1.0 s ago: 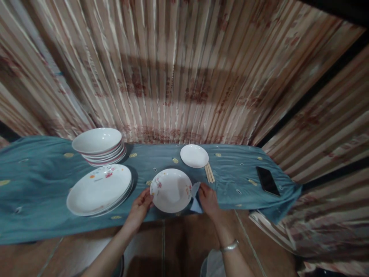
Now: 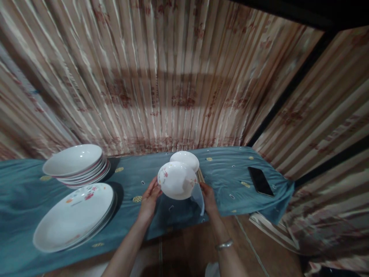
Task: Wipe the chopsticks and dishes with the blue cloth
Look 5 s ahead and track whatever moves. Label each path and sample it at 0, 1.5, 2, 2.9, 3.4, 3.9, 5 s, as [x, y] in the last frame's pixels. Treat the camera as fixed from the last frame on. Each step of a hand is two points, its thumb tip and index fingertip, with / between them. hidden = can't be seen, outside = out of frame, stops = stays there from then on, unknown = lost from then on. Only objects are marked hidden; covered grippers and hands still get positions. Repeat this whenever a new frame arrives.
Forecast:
blue cloth: [198, 197] hidden [190, 189] [127, 238] [111, 246] [108, 247] [103, 251]
white plate with pink flowers: [177, 180] [185, 162] stops
left hand: [161, 184]/[158, 177] [173, 172]/[173, 167] [169, 183]/[166, 175] [41, 225]/[14, 215] [58, 228]/[46, 216] [59, 236]/[42, 219] [59, 240]/[37, 232]

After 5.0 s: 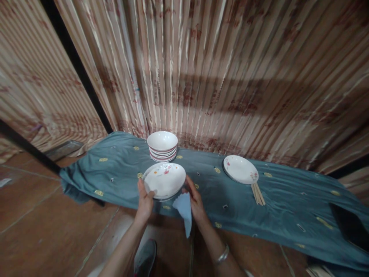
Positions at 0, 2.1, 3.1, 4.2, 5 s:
blue cloth: [184, 209] [227, 214] [248, 216] [219, 192] [209, 199]
white plate with colorful flowers: [164, 180] [206, 185] [223, 194] [227, 202] [230, 200]
right hand: [182, 189]/[184, 175] [227, 196]/[225, 191] [252, 196]/[250, 189] [226, 194]/[221, 185] [217, 203]/[207, 196]

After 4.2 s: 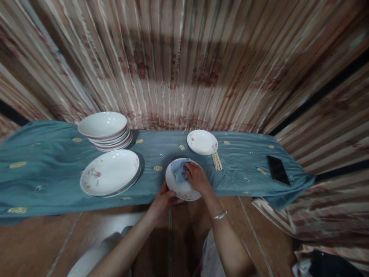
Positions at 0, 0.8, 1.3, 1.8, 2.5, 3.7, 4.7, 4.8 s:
blue cloth: [180, 171] [167, 182] [184, 194] [191, 187] [185, 164] [182, 189] [181, 168] [178, 169]
right hand: [187, 171]/[182, 164] [175, 183]/[165, 179] [187, 191]/[181, 196] [197, 180]/[196, 185] [189, 171]/[186, 160] [185, 191]/[181, 194] [183, 176]/[178, 171] [181, 178]/[174, 173]

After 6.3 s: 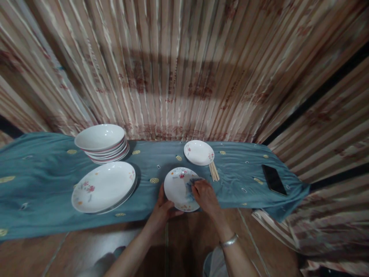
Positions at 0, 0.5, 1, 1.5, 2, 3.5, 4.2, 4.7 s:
blue cloth: [193, 185] [188, 177] [177, 175] [167, 183] [171, 196] [203, 201] [191, 182] [185, 175]
right hand: [193, 187]/[193, 191] [190, 182]/[188, 170] [179, 180]/[178, 168] [171, 189]/[165, 179] [172, 195]/[164, 194] [196, 191]/[200, 204] [197, 180]/[193, 175] [188, 177]/[185, 169]

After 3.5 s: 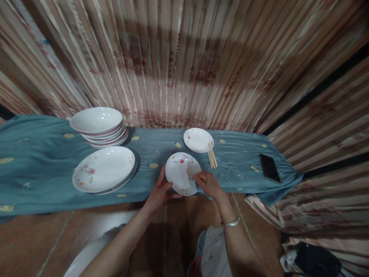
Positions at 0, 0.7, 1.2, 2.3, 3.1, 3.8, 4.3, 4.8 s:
blue cloth: [200, 185] [190, 167] [183, 161] [173, 179] [194, 195] [198, 168] [193, 164] [177, 173]
right hand: [194, 176]/[197, 188] [195, 166]/[191, 161] [186, 163]/[184, 155] [172, 175]/[167, 177] [186, 185]/[191, 197] [194, 172]/[192, 175] [184, 167]/[181, 161] [176, 175]/[170, 177]

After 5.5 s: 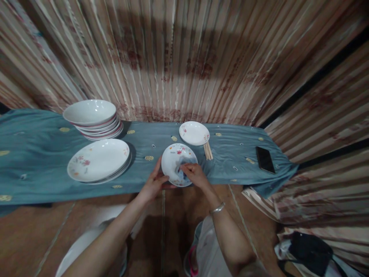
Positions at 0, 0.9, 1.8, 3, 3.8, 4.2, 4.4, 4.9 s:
blue cloth: [184, 168] [172, 174] [191, 157] [182, 178] [194, 159] [190, 150] [190, 146] [172, 148]
right hand: [180, 166]/[181, 175] [167, 168]/[163, 172] [186, 158]/[183, 158] [179, 177]/[175, 180] [195, 159]/[193, 153] [188, 152]/[187, 142] [181, 152]/[180, 140] [166, 154]/[160, 148]

